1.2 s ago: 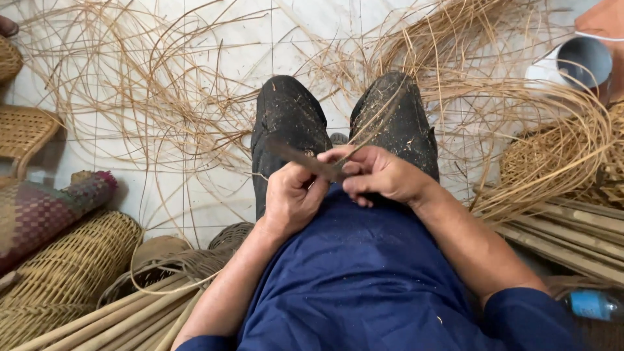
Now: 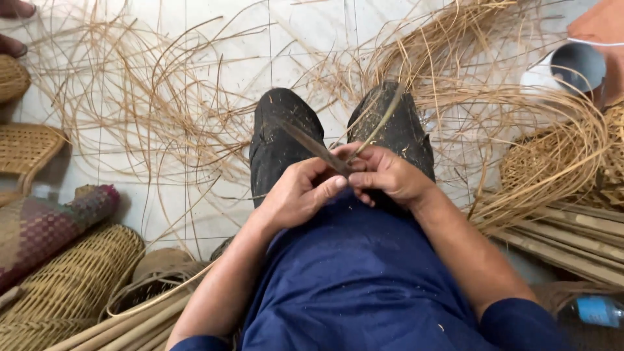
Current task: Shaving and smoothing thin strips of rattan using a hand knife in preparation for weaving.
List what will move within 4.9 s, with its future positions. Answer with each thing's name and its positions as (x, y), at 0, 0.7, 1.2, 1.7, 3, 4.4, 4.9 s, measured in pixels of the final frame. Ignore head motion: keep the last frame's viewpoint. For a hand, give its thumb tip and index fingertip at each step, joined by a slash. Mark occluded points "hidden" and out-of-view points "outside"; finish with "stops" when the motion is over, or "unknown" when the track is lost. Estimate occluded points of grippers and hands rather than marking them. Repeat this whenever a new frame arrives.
hand knife: (316, 148) (314, 153) (313, 156) (311, 160) (307, 162) (306, 159) (308, 166)
long thin rattan strip: (353, 156) (345, 157) (343, 156) (340, 159) (339, 161) (334, 157) (328, 157)
left hand: (345, 180)/(345, 179) (341, 171)/(343, 177) (334, 173)/(336, 177) (341, 177)/(343, 169) (338, 180)/(345, 178) (325, 174)/(327, 176) (333, 185)/(328, 162)
right hand: (348, 178)/(331, 152) (344, 180)/(329, 152) (341, 181)/(327, 152) (339, 186)/(324, 146) (338, 187)/(324, 147) (332, 181)/(322, 140) (331, 186)/(318, 142)

